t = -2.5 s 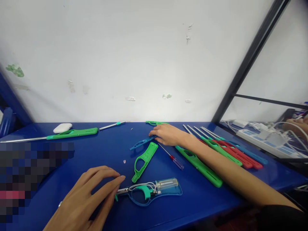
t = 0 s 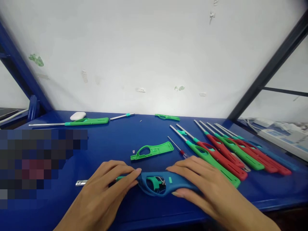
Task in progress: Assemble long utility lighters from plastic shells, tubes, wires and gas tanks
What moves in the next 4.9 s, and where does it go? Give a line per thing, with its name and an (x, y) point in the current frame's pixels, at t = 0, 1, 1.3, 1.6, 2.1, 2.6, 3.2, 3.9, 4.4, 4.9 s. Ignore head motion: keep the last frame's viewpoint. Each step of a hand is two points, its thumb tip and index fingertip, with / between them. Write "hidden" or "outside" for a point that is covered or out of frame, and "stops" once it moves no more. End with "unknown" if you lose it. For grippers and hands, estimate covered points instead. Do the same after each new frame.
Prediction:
blue lighter shell cover: (168, 181) (165, 181) (164, 181) (164, 180) (163, 181) (164, 182) (165, 184) (166, 187) (167, 198) (172, 199)
blue lighter body with metal tube: (153, 184) (151, 182) (151, 182) (151, 182) (150, 182) (152, 183) (153, 185) (154, 183) (154, 195) (155, 194)
left hand: (131, 179)/(141, 173) (131, 178)/(139, 176) (131, 177)/(138, 175) (130, 177)/(139, 175) (130, 177)/(138, 175) (132, 177)/(141, 176) (136, 175)/(140, 181) (130, 187)/(142, 166) (128, 194)/(143, 192) (125, 183)/(142, 181)
right hand: (176, 193)/(167, 173) (167, 188)/(161, 172) (166, 188)/(160, 171) (166, 188)/(159, 170) (165, 186)/(158, 170) (166, 188)/(159, 171) (166, 187)/(161, 177) (169, 187)/(165, 189) (170, 200)/(163, 191) (170, 208)/(162, 193)

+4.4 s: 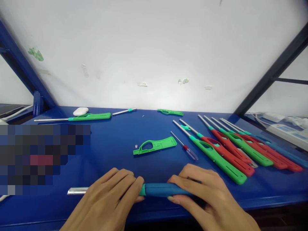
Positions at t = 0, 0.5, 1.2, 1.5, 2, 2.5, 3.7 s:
blue lighter shell cover: (169, 192) (175, 194) (186, 165) (184, 165) (177, 181) (174, 178) (171, 177)
blue lighter body with metal tube: (157, 189) (158, 188) (177, 155) (175, 155) (163, 170) (156, 177) (155, 177)
left hand: (131, 188)/(146, 185) (127, 177)/(144, 175) (126, 175)/(147, 167) (128, 174)/(147, 168) (127, 178)/(150, 165) (134, 178)/(147, 169) (137, 179)/(147, 174)
right hand: (172, 194)/(165, 185) (173, 202)/(164, 187) (182, 172)/(175, 145) (182, 170)/(180, 143) (176, 189)/(169, 156) (204, 145)/(195, 143) (141, 115)/(142, 112)

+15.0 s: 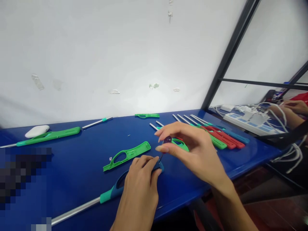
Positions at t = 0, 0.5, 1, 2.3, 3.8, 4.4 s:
small screwdriver with red and clear handle: (165, 145) (164, 147) (163, 147) (164, 153) (166, 151) (167, 152)
right hand: (155, 145)/(159, 144) (158, 145)/(152, 147) (156, 146)/(148, 141) (161, 144)/(155, 143) (164, 141)/(155, 138) (164, 143)/(151, 138)

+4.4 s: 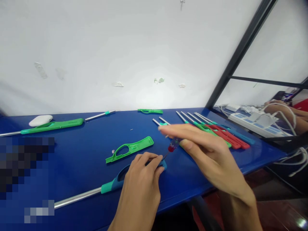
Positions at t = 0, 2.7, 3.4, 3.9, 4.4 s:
blue lighter shell cover: (122, 174) (224, 131) (226, 137) stops
blue lighter body with metal tube: (120, 182) (217, 127) (218, 133) stops
green lighter shell half: (132, 148) (132, 148) (132, 148) (130, 162) (129, 162)
small screwdriver with red and clear handle: (171, 148) (160, 138) stops
clear gas tank: hidden (211, 143) (211, 143) (213, 141) (189, 162)
left hand: (156, 163)/(165, 158) (141, 170)/(143, 158) (113, 172)/(114, 153) (109, 170)/(114, 164) (109, 171)/(114, 163)
right hand: (171, 138)/(157, 132) (225, 139)/(223, 138) (216, 149)/(213, 148) (218, 145)/(217, 145) (205, 167)/(198, 165)

